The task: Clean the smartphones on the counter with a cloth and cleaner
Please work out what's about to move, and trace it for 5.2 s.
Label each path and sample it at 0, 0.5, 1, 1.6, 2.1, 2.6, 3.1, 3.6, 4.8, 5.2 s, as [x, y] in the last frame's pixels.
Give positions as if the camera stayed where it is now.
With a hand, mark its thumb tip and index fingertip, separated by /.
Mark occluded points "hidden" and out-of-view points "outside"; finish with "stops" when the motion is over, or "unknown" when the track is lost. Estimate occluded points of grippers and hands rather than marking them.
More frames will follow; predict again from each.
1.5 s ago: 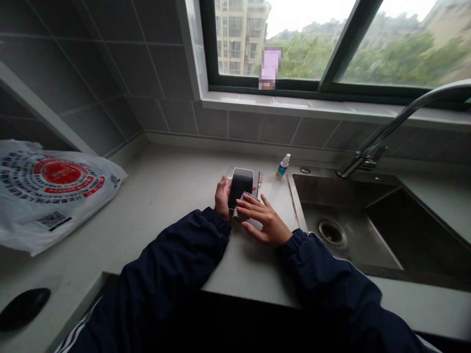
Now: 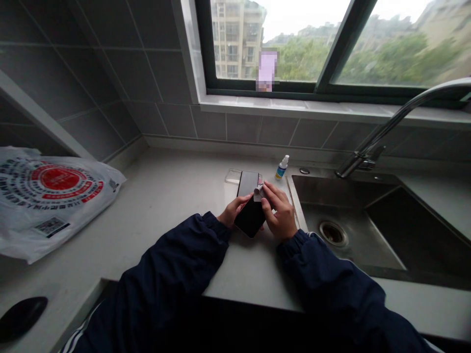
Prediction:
lavender smartphone: [252, 215] [252, 220] [252, 223] [258, 214] [251, 220] [252, 209] [247, 203] [243, 194] [242, 193] [247, 196]
small gray cleaning cloth: [258, 193] [260, 194] [252, 206] [255, 201] [258, 197] [263, 194] [256, 188] [245, 195] [241, 209] [239, 201]
left hand: [251, 196]/[265, 194] [252, 196]/[270, 202] [245, 189]/[269, 209] [239, 187]/[268, 201] [251, 193]/[270, 213] [249, 191]/[268, 200] [243, 185]/[259, 191] [231, 180]/[253, 180] [221, 181]/[246, 178] [227, 182]/[256, 184]
right hand: [265, 200]/[261, 184] [267, 197]/[261, 187] [254, 207]/[247, 202] [248, 220]/[238, 213] [262, 202]/[256, 195] [271, 195]/[267, 183] [257, 206]/[261, 182] [248, 218]/[249, 191] [249, 215]/[240, 210] [245, 219]/[236, 203]

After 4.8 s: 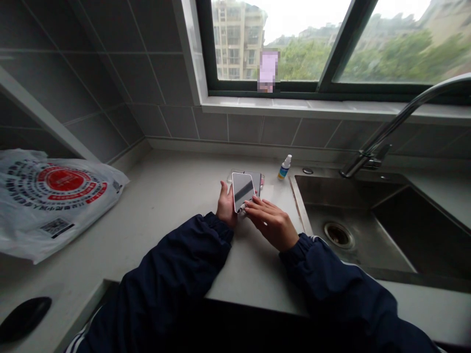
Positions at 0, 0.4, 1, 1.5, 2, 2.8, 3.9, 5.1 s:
lavender smartphone: [244, 193] [249, 196] [251, 196] [249, 197] [245, 195] [248, 194] [265, 183] [240, 191]
small gray cleaning cloth: [243, 210] [241, 202] [244, 205] [241, 211] [247, 207] [244, 208] [281, 199] [273, 198]
left hand: [223, 181]/[248, 178] [229, 183]/[258, 184] [231, 184]/[260, 188] [225, 180]/[258, 184] [224, 179]/[253, 180] [230, 179]/[256, 181] [242, 186]/[244, 179] [223, 176]/[247, 182]
right hand: [252, 215]/[242, 211] [248, 220]/[238, 204] [248, 222]/[241, 213] [248, 222]/[240, 220] [251, 223]/[247, 223] [256, 217]/[243, 211] [275, 192]/[275, 186] [279, 189]/[272, 191]

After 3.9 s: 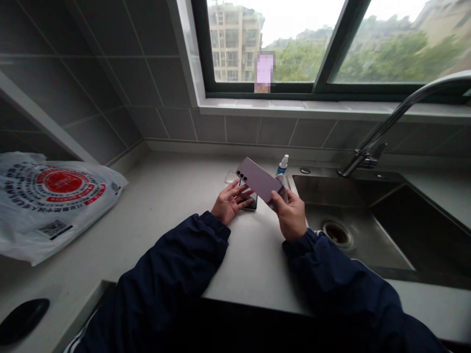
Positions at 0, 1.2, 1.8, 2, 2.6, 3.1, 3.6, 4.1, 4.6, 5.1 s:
lavender smartphone: [261, 182] [237, 191] [234, 195] [236, 195] [248, 211] [245, 205] [236, 198] [241, 202] [248, 212] [238, 200]
small gray cleaning cloth: [278, 198] [270, 198] [233, 213] [231, 215] [253, 194] [245, 198] [233, 217] [230, 210] [248, 194] [231, 218]
left hand: [239, 186]/[241, 178] [220, 176]/[244, 182] [218, 178]/[239, 182] [220, 180]/[245, 186] [243, 188]/[263, 186] [233, 185]/[259, 188] [218, 180]/[245, 186] [226, 182]/[250, 193] [241, 190]/[258, 187] [219, 182]/[246, 189]
right hand: [272, 191]/[271, 185] [276, 188]/[269, 190] [238, 235]/[233, 205] [234, 243]/[230, 208] [245, 217]/[252, 187] [242, 224]/[241, 195] [240, 232]/[232, 208] [235, 238]/[232, 204] [241, 224]/[249, 191] [239, 234]/[228, 214]

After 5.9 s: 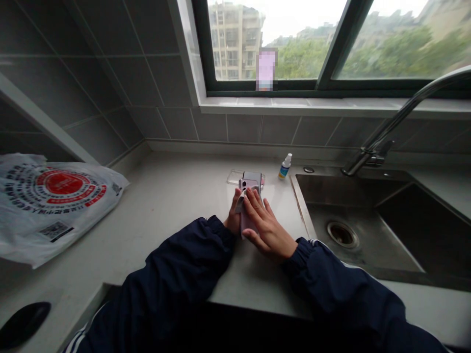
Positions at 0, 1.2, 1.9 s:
lavender smartphone: [250, 209] [240, 204] [250, 214]
small gray cleaning cloth: [243, 202] [234, 223] [251, 197]
left hand: [237, 189]/[255, 190] [223, 182]/[250, 191] [244, 189]/[261, 187]
right hand: [242, 232]/[245, 196] [244, 244]/[228, 223] [247, 222]/[250, 191]

